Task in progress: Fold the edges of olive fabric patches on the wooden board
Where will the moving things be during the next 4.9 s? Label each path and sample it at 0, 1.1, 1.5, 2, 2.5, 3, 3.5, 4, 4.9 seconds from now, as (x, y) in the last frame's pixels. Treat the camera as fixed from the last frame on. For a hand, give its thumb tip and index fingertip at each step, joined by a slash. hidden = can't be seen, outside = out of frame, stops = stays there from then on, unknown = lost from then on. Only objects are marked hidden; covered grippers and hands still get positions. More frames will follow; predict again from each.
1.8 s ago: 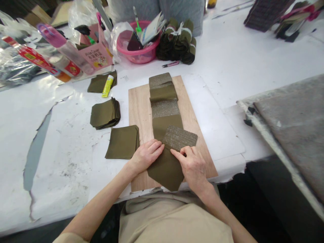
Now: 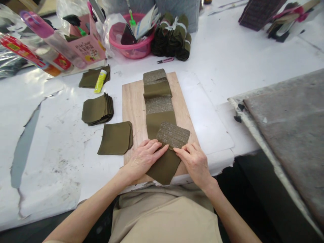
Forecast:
left hand: (158, 153)/(167, 145) (161, 156)/(169, 153) (162, 155)/(165, 150) (161, 155)/(168, 147) (163, 156)/(170, 148) (163, 156)/(173, 150) (165, 158)/(174, 151) (166, 158)/(177, 152) (158, 155)/(166, 147)
right hand: (179, 153)/(174, 149) (180, 154)/(176, 150) (181, 154)/(175, 151) (181, 156)/(175, 151) (180, 156)/(175, 151) (183, 156)/(178, 152) (183, 157)/(180, 153) (184, 159)/(179, 154) (188, 161)/(180, 154)

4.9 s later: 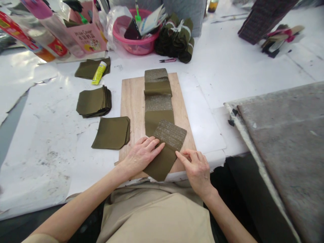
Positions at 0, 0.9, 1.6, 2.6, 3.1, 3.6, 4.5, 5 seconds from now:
olive fabric patch: (160, 161) (157, 160) (156, 162) (112, 128) (117, 131) (116, 131) (116, 131) (111, 133)
left hand: (154, 151)/(163, 144) (150, 147)/(149, 147) (153, 147)/(159, 139) (89, 128)/(94, 129) (98, 129)/(99, 126) (99, 130)/(100, 124) (119, 136)/(121, 129) (161, 146)/(164, 137)
right hand: (184, 159)/(176, 152) (172, 151)/(173, 153) (169, 153)/(169, 155) (167, 150)/(168, 147) unknown

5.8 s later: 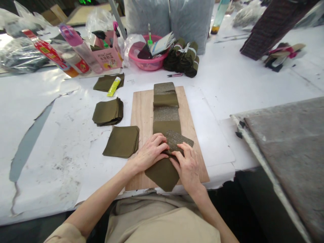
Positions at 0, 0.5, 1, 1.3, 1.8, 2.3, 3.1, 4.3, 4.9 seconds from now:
left hand: (168, 154)/(169, 149) (168, 156)/(165, 155) (168, 156)/(164, 155) (168, 156)/(165, 156) (168, 155)/(167, 152) (161, 148)/(164, 148) (159, 147)/(164, 147) (160, 150)/(163, 147) (161, 150)/(164, 148)
right hand: (173, 157)/(173, 154) (175, 159)/(177, 157) (177, 161)/(179, 161) (190, 162)/(193, 165) (174, 156)/(172, 154) (175, 155)/(172, 151) stops

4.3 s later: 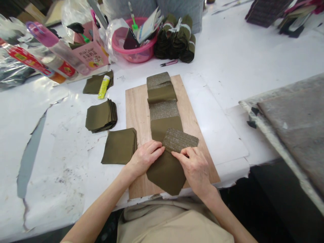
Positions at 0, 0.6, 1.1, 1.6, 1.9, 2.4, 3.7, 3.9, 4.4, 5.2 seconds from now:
olive fabric patch: (167, 172) (167, 173) (169, 174) (172, 174) (171, 174) (171, 174) (174, 175) stops
left hand: (160, 152)/(164, 149) (161, 153)/(165, 150) (161, 158)/(168, 149) (162, 160)/(170, 150) (163, 160)/(170, 150) (164, 162)/(174, 153) (169, 164)/(180, 156) (171, 165)/(180, 156) (171, 164)/(183, 157) (172, 166)/(186, 160)
right hand: (179, 156)/(173, 153) (178, 157)/(172, 153) (178, 157)/(173, 154) (184, 159)/(180, 156) (183, 160)/(179, 155) (185, 161)/(179, 156) (189, 163)/(184, 158) (190, 164)/(184, 159) (192, 165)/(188, 162) (193, 167)/(188, 162)

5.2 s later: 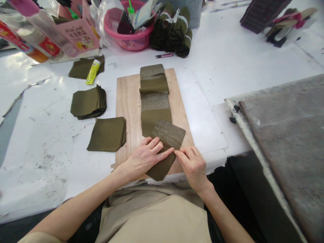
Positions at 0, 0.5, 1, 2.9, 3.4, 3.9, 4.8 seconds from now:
olive fabric patch: (160, 162) (160, 162) (156, 159) (130, 147) (110, 133) (113, 133) (105, 134)
left hand: (159, 154)/(172, 149) (161, 154)/(175, 150) (144, 146)/(150, 139) (112, 141)/(119, 139) (87, 133)/(87, 125) (95, 132)/(97, 128) (157, 145)/(159, 137)
right hand: (178, 155)/(174, 151) (185, 158)/(179, 154) (184, 158)/(177, 153) (169, 152)/(168, 148) (166, 154)/(167, 148) (167, 151)/(167, 150) (170, 148)/(168, 144)

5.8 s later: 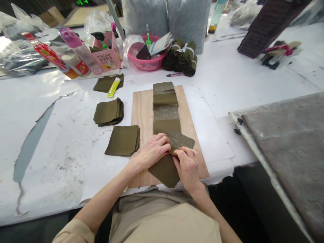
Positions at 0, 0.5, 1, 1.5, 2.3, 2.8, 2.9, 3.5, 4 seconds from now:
left hand: (171, 152)/(168, 152) (170, 151)/(165, 152) (167, 152)/(165, 151) (164, 150)/(165, 151) (160, 154)/(165, 151) (160, 154)/(165, 152) (160, 154)/(165, 152) (160, 154)/(165, 152) (157, 154)/(163, 151)
right hand: (175, 155)/(173, 154) (184, 160)/(184, 161) (182, 165)/(185, 164) (179, 160)/(179, 161) (182, 160)/(174, 156) (182, 160)/(174, 155) stops

